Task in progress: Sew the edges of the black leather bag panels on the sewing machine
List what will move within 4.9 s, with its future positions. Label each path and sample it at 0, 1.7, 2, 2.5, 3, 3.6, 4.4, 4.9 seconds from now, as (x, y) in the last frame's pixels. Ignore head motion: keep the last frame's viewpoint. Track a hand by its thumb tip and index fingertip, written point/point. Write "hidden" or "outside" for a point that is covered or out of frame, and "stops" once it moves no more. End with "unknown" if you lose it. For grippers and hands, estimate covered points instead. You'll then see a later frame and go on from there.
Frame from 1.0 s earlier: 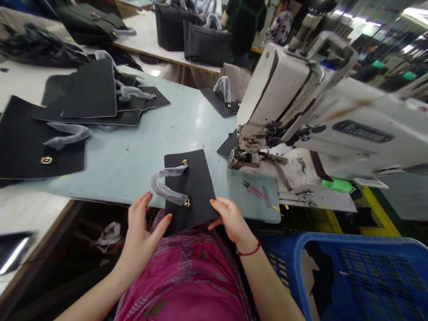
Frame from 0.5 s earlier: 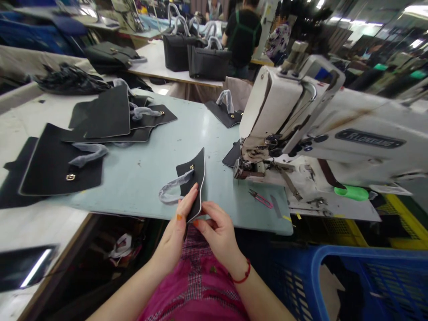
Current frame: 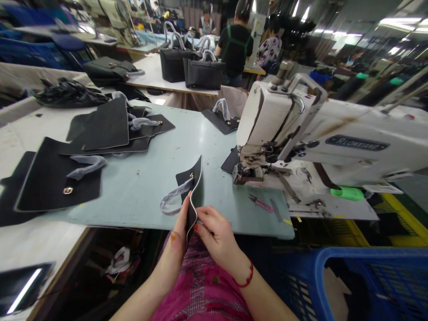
black leather panel with wrapped handle: (191, 194) (200, 272) (202, 260) (205, 275) (208, 273) stops
right hand: (194, 227)/(185, 219) (241, 252)/(229, 238) (232, 241)/(221, 232) (236, 245)/(223, 247) (230, 246)/(215, 244) (227, 241)/(213, 245) (223, 239)/(214, 252) (222, 237)/(210, 248)

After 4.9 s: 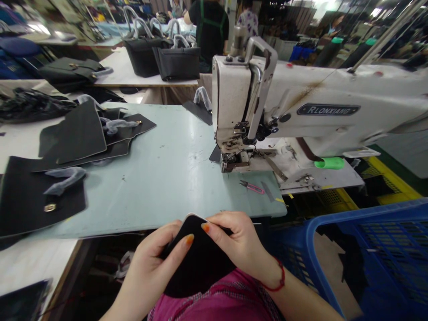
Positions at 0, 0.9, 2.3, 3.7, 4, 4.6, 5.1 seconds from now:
black leather panel with wrapped handle: (195, 259) (201, 245) (175, 191) (203, 163) stops
left hand: (189, 237)/(188, 248) (190, 237)/(193, 247) (177, 231)/(191, 216) (213, 159)/(213, 160) (213, 158)/(213, 159) (213, 164)/(212, 164) (213, 162)/(212, 163)
right hand: (204, 225)/(196, 237) (195, 224)/(185, 226) (218, 200)/(208, 202) (223, 164)/(219, 177) (224, 164)/(218, 178) stops

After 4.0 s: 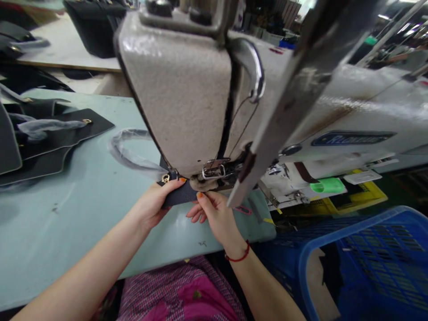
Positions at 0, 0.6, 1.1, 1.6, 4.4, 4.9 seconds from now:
black leather panel with wrapped handle: (178, 183) (180, 180) (179, 183) (175, 179) (150, 210) (150, 210)
pink thread snips: (243, 210) (243, 210) (243, 210) (243, 210) (204, 202) (208, 224)
left hand: (186, 180)/(188, 178) (186, 190)/(186, 186) (186, 188)/(185, 185) (184, 185)/(184, 183) unknown
right hand: (200, 191)/(193, 208) (194, 196)/(190, 213) (196, 192)/(188, 213) (194, 187)/(182, 205) (202, 206)/(203, 205) (208, 228)/(207, 228)

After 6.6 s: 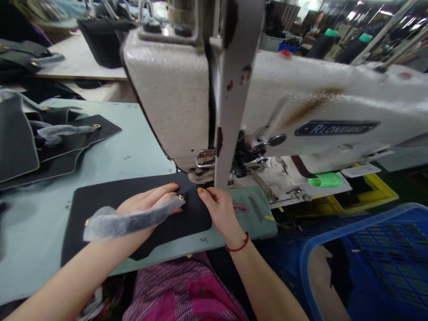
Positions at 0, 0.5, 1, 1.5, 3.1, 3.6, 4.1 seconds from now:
black leather panel with wrapped handle: (137, 218) (137, 218) (136, 212) (134, 211) (146, 201) (159, 198) (152, 196)
right hand: (199, 189)/(207, 205) (201, 217)/(202, 231) (201, 214)/(200, 228) (201, 214)/(199, 229) (199, 191)/(197, 211) (197, 185)/(200, 204) (197, 188)/(198, 202)

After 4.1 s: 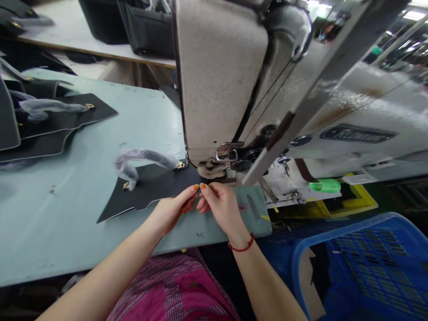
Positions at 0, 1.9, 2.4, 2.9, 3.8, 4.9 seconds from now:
black leather panel with wrapped handle: (150, 187) (157, 212) (149, 220) (172, 240) (202, 227) (196, 248)
right hand: (201, 183)/(200, 198) (210, 195)/(197, 196) (188, 181)/(181, 197) (197, 183)/(201, 203) (202, 196)/(219, 209) (204, 228)/(203, 240)

